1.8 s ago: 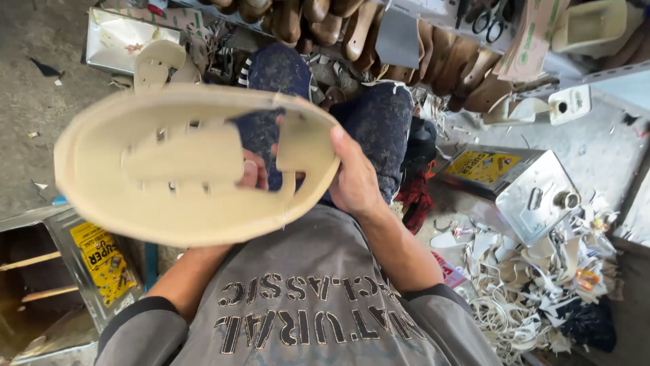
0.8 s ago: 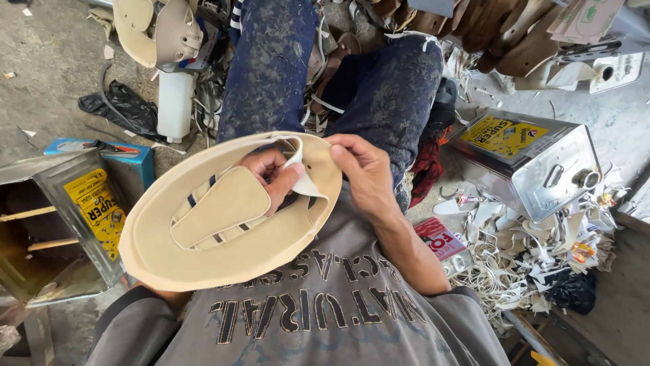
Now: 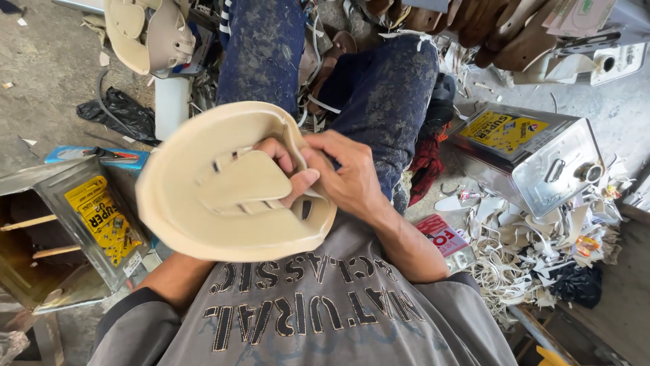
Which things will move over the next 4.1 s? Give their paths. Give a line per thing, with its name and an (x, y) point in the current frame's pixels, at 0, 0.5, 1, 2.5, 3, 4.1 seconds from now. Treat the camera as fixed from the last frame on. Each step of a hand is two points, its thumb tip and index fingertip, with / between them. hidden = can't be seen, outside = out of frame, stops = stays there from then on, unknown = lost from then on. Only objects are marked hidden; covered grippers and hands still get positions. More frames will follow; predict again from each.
beige shoe upper: (239, 183) (216, 178) (232, 203) (250, 81) (221, 51) (198, 71)
left hand: (310, 172)/(286, 170) (286, 141)/(273, 150) (281, 137)/(270, 133) (239, 77)/(249, 60) (253, 80)/(249, 76) (252, 80)/(252, 67)
right hand: (301, 148)/(293, 143) (294, 154)/(292, 128) (303, 135)/(301, 121) outside (254, 55)/outside (268, 72)/(260, 62)

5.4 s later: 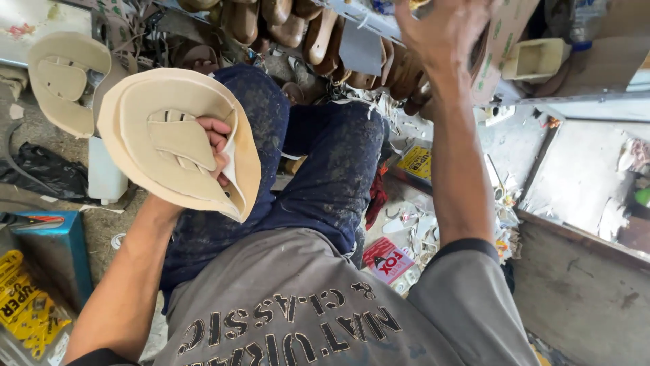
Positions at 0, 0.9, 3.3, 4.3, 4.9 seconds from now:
beige shoe upper: (181, 142) (202, 126) (232, 177) (165, 150) (165, 155)
left hand: (230, 152)/(230, 131) (227, 155)/(244, 136) (233, 166)/(231, 146) (228, 150)/(235, 134) (226, 152)/(236, 139)
right hand: outside (277, 135)/(257, 114) unknown

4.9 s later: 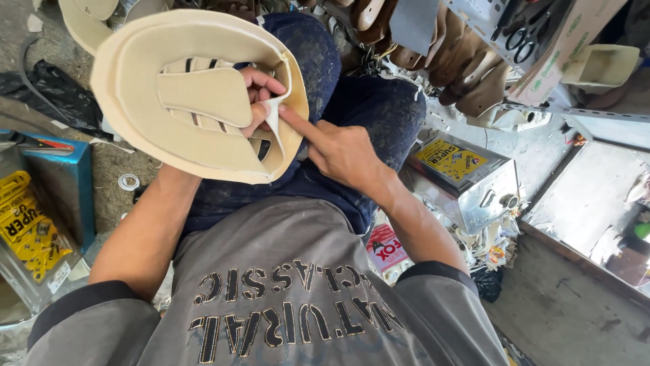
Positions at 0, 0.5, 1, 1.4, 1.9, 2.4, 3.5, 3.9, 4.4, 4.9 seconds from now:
beige shoe upper: (203, 96) (207, 99) (233, 84) (240, 86) (235, 166) (232, 178) (263, 136) (263, 134) (230, 138) (236, 135)
left hand: (266, 104)/(280, 92) (262, 104)/(277, 94) (269, 97)/(279, 88) (268, 102)/(264, 91) (293, 129)/(273, 126) (284, 123)/(275, 118) (279, 97)/(288, 74) (280, 96)/(291, 70) (268, 97)/(283, 78) (263, 95)/(278, 73)
right hand: (313, 144)/(286, 114) (312, 147)/(289, 134) (330, 109)/(306, 76) (320, 121)/(303, 95) (304, 137)/(332, 93) (306, 132)/(347, 91) unknown

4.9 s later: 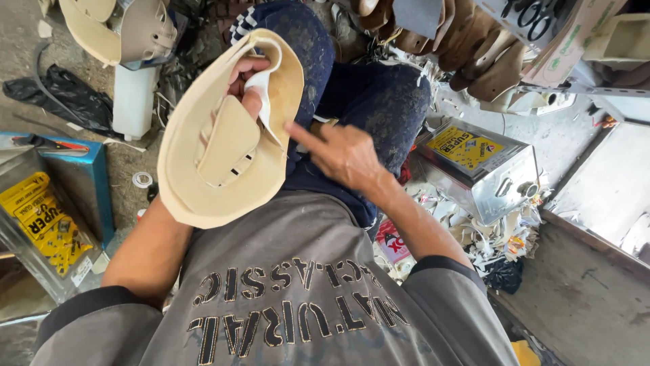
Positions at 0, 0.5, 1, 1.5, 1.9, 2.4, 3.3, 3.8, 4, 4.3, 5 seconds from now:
beige shoe upper: (231, 134) (227, 128) (249, 140) (227, 116) (238, 116) (229, 140) (234, 151) (256, 155) (250, 146) (258, 147) (273, 130)
left hand: (255, 93)/(269, 70) (257, 89)/(269, 63) (268, 98)/(269, 57) (234, 97)/(238, 60) (236, 90)/(240, 55) (266, 92)/(271, 52) (263, 85)/(246, 68) (259, 102)/(241, 91) (263, 110)/(244, 102) (276, 111)/(266, 104) (298, 64)/(277, 89)
right hand: (313, 146)/(289, 127) (303, 140)/(285, 122) (490, 3)/outside outside (338, 120)/(315, 76) (313, 124)/(277, 95) (295, 119)/(342, 49) (303, 116)/(352, 51) (304, 114)/(350, 50) (304, 117)/(347, 54) (303, 120)/(349, 55)

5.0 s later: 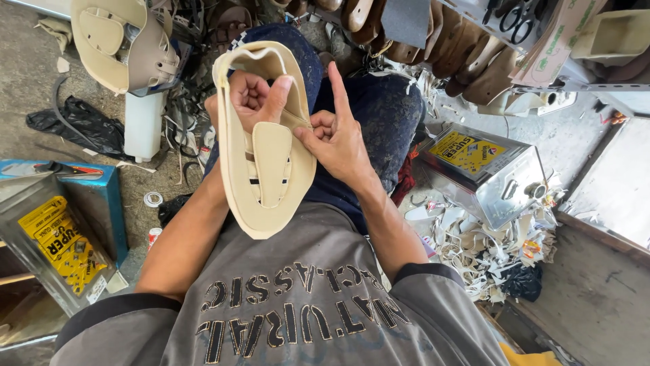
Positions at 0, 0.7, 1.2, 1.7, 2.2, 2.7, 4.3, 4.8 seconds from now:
beige shoe upper: (266, 140) (263, 151) (260, 153) (256, 152) (272, 153) (272, 152) (268, 153) (260, 155)
left hand: (285, 77)/(267, 102) (282, 75)/(275, 72) (285, 87)/(277, 80) (271, 89)/(270, 91) (278, 115)/(270, 112) (271, 115)/(280, 127) (277, 116)/(278, 100) (264, 119)/(273, 109)
right hand: (295, 130)/(335, 65) (301, 118)/(356, 64) (300, 105)/(299, 78) (324, 113)/(312, 90) unknown

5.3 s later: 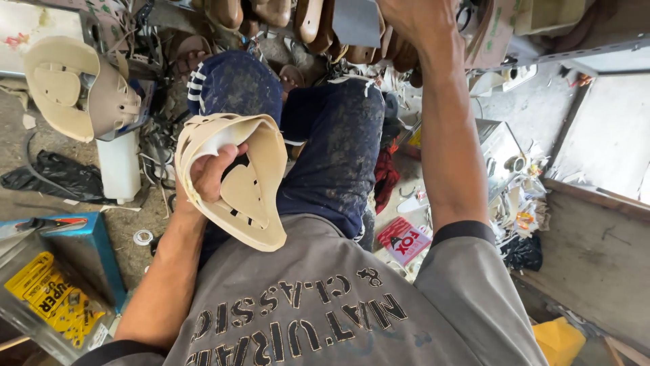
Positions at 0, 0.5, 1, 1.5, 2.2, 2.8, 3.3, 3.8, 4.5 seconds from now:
beige shoe upper: (234, 179) (238, 177) (231, 182) (228, 182) (219, 182) (213, 187) (217, 182) (225, 177) (210, 180)
left hand: (231, 146)/(231, 126) (234, 140)/(234, 127) (232, 149)/(231, 141) (208, 145)/(232, 141) (199, 142)/(215, 125) (192, 134)/(211, 117) (182, 136)/(207, 119) (188, 126)/(215, 112) (192, 134)/(212, 110)

